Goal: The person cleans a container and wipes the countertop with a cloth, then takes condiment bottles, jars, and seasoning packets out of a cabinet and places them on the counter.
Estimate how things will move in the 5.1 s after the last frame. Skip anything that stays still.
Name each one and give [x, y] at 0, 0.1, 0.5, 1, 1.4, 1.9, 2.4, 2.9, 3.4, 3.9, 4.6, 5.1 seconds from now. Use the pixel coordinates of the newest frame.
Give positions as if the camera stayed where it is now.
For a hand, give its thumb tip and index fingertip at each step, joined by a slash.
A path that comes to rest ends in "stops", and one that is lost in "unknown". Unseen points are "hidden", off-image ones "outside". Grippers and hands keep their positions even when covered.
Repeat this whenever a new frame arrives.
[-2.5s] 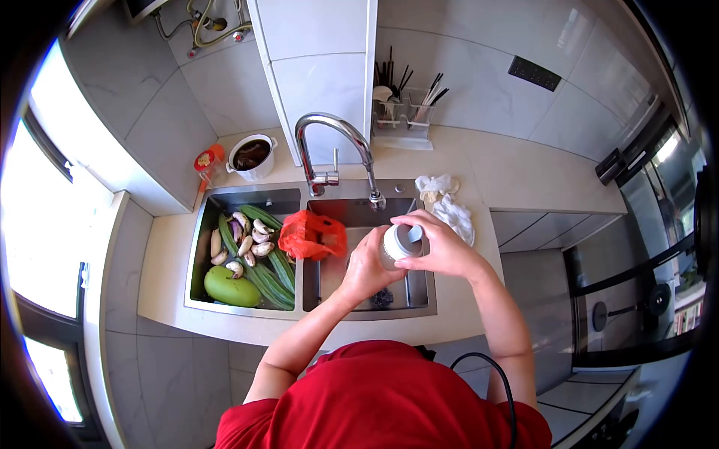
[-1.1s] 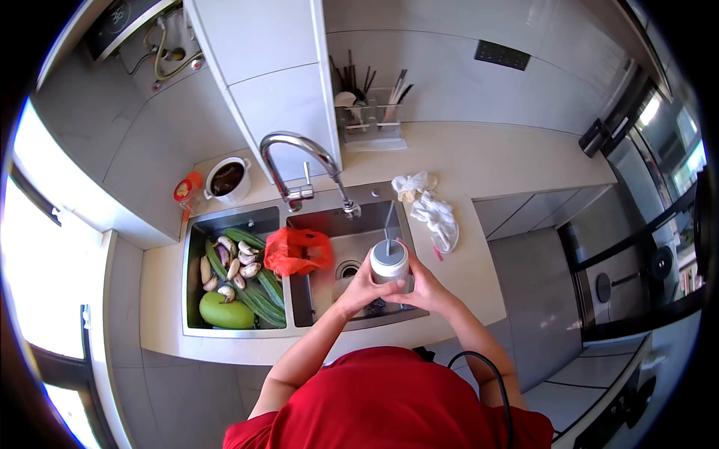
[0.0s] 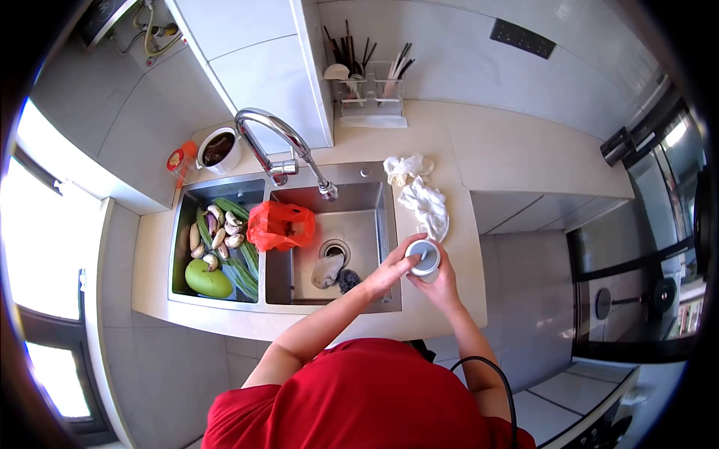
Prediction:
white container with grey flip lid: [422, 259] [417, 254] [374, 181] [356, 133] stops
white dishcloth: [327, 271] [327, 271] [327, 271] [327, 271] [332, 262] [335, 276] [324, 250] [310, 246] [320, 245] [293, 247] [326, 261] [320, 252]
chrome swivel faucet spout: [275, 125] [275, 125] [275, 125] [275, 125] [275, 125] [275, 125] [261, 136] [262, 142] stops
dark steel wool scourer: [349, 281] [349, 281] [349, 281] [349, 281] [349, 281] [349, 281] [349, 281] [349, 281] [349, 281] [367, 289] [362, 284] [362, 284]
left hand: [420, 259]/[427, 237] [412, 252]/[416, 231] [362, 180]/[353, 165] [321, 259]/[317, 253] [329, 266]/[317, 256] [329, 273]/[326, 277] [311, 239]/[317, 234] [309, 244]/[310, 237] [316, 247]/[316, 233] [281, 226]/[284, 220] [318, 257]/[320, 257] [318, 268]/[315, 267]
right hand: [410, 275]/[432, 241] [406, 270]/[425, 235] [364, 202]/[376, 163] [344, 139]/[359, 115] [344, 133]/[359, 112] [364, 141]/[371, 134] [306, 202]/[302, 200] [272, 154]/[264, 147] [350, 238]/[342, 226] [367, 281]/[367, 281] [339, 247]/[335, 242] [327, 259]/[331, 254]

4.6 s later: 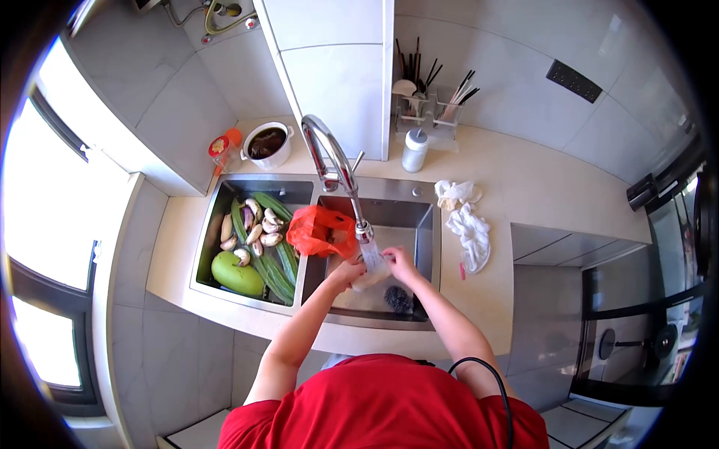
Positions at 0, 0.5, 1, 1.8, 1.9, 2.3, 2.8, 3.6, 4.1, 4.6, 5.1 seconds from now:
white dishcloth: [372, 272] [368, 261] [371, 250] [365, 260] [365, 258] [366, 258] [361, 283] [370, 262] [380, 245] [376, 283] [387, 272]
left hand: [365, 266]/[366, 266] [364, 278]/[360, 276] [375, 260]/[379, 253] [352, 241]/[364, 248] [355, 239]/[368, 249] [363, 246]/[373, 247] [364, 266]/[367, 267] [360, 240]/[373, 239] [389, 235]/[391, 232] [380, 250]/[375, 257] [373, 236]/[364, 218]
right hand: [387, 259]/[384, 254] [375, 269]/[378, 265] [380, 248]/[379, 238] [368, 254]/[366, 249] [372, 240]/[370, 238] [373, 266]/[367, 254] [354, 166]/[357, 149] [372, 253]/[362, 259] [368, 254]/[370, 255] [369, 279]/[376, 282] [392, 282]/[397, 267]

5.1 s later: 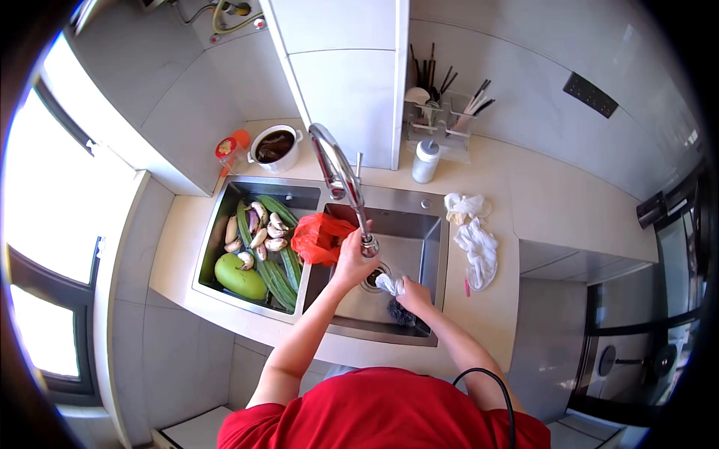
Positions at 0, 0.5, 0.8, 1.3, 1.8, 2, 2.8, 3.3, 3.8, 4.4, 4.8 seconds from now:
white container with grey flip lid: [426, 162] [426, 162] [426, 162] [426, 162] [426, 162] [426, 162] [426, 162] [419, 151] [390, 171] [372, 198] [365, 192]
white dishcloth: [390, 285] [378, 297] [371, 283] [346, 271] [369, 261] [378, 255] [441, 249] [444, 252] [438, 191] [421, 232] [417, 235]
chrome swivel faucet spout: [337, 157] [272, 135] [272, 124] stops
left hand: [378, 252]/[369, 233] [258, 214]/[255, 220] [252, 184]/[243, 181] [346, 271]/[348, 256] [340, 256]/[344, 245] [320, 250]/[326, 240] [425, 197]/[404, 162] [440, 158]/[424, 141] [418, 178]/[402, 164] [398, 214]/[387, 188] [390, 197]/[376, 174]
right hand: [394, 296]/[401, 281] [381, 290]/[381, 293] [375, 273]/[376, 280] [360, 271]/[359, 262] [411, 255]/[399, 258] [444, 247]/[432, 242] [452, 236]/[436, 228] [446, 241]/[437, 233] [404, 205]/[429, 177] [420, 217]/[410, 200] [383, 249]/[393, 220]

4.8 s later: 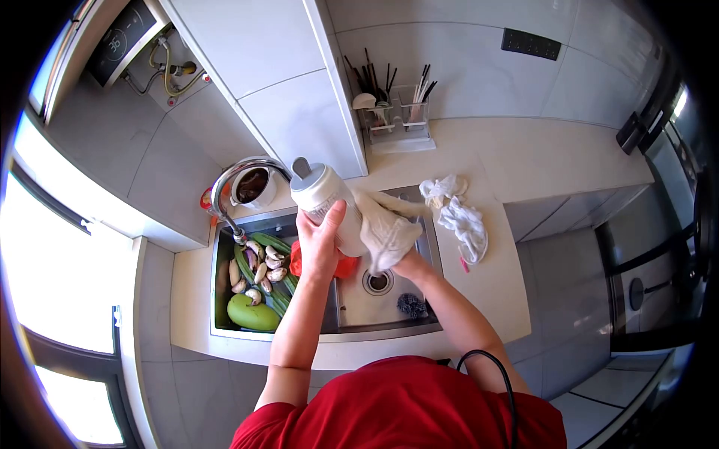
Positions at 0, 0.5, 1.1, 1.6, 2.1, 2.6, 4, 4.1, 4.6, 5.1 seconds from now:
white container with grey flip lid: [328, 205] [334, 198] [337, 195] [336, 205] [343, 206] [340, 197] [347, 193] [353, 195] [333, 193] [325, 192]
white dishcloth: [388, 230] [384, 226] [382, 226] [387, 214] [390, 207] [390, 225] [365, 244] [368, 246] [383, 203] [368, 213]
left hand: [341, 203]/[328, 187] [343, 198]/[332, 184] [340, 193]/[327, 180] [327, 199]/[330, 181] [337, 202]/[338, 183] [336, 191]/[325, 175] [361, 208]/[330, 175] [346, 217]/[332, 173] [336, 202]/[331, 179] [338, 197]/[333, 180]
right hand: [361, 252]/[362, 223] [359, 245]/[364, 215] [350, 248]/[358, 218] [359, 214]/[362, 200] [364, 197]/[367, 187] [349, 238]/[366, 206] [380, 208]/[357, 202] [374, 204]/[345, 203] [354, 213]/[359, 191] [341, 231]/[345, 206]

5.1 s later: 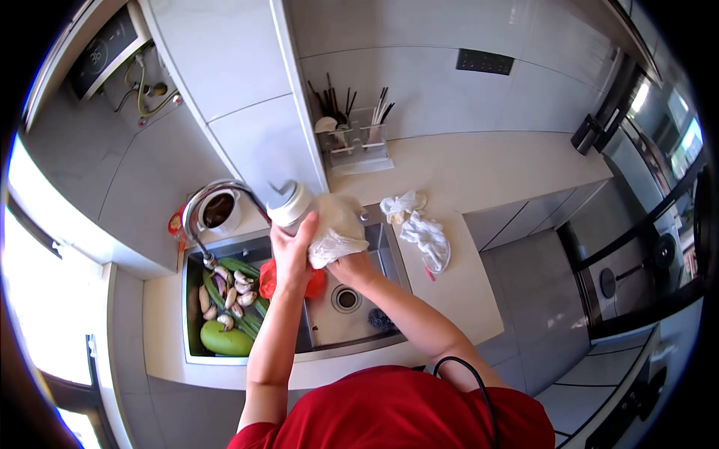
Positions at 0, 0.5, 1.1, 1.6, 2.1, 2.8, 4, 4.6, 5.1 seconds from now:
white container with grey flip lid: [294, 211] [311, 219] [278, 251] [286, 301] [311, 317] [253, 370] [332, 201] [342, 205] [342, 205]
white dishcloth: [336, 230] [346, 247] [347, 261] [364, 199] [364, 199] [358, 193] [393, 283] [324, 308] [200, 407]
left hand: [310, 214]/[303, 199] [336, 214]/[302, 198] [299, 246]/[268, 237] [312, 299]/[276, 287] [316, 346]/[277, 312] [268, 369]/[244, 357] [342, 202]/[321, 194] [303, 340]/[283, 310] [144, 398]/[151, 399]
right hand: [312, 248]/[315, 223] [355, 225]/[329, 220] [362, 228]/[337, 238] [348, 250]/[336, 233] [314, 352]/[305, 318] [331, 225]/[335, 207] [400, 247]/[390, 244] [305, 325]/[290, 305] [159, 386]/[163, 392]

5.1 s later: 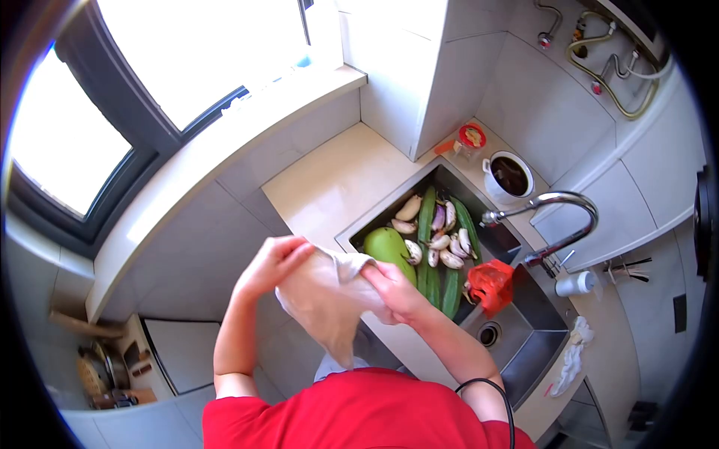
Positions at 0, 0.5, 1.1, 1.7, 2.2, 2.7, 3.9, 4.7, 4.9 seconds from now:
white dishcloth: [331, 297] [311, 202] [364, 155] [348, 183] [368, 183] [370, 152] [297, 191] [345, 120] [294, 141]
left hand: [311, 247]/[311, 253] [306, 197]/[298, 179] [378, 132]/[373, 118] [359, 166]/[364, 152] [362, 169]/[369, 161] [367, 134]/[371, 123] [271, 168]/[273, 167] [335, 108]/[337, 109] [294, 134]/[296, 133]
right hand: [361, 263]/[347, 266] [309, 218]/[312, 199] [375, 147]/[382, 135] [355, 181]/[365, 165] [368, 179]/[375, 166] [370, 138]/[374, 128] [312, 166]/[311, 165] [348, 107]/[353, 106] [304, 125]/[308, 120]

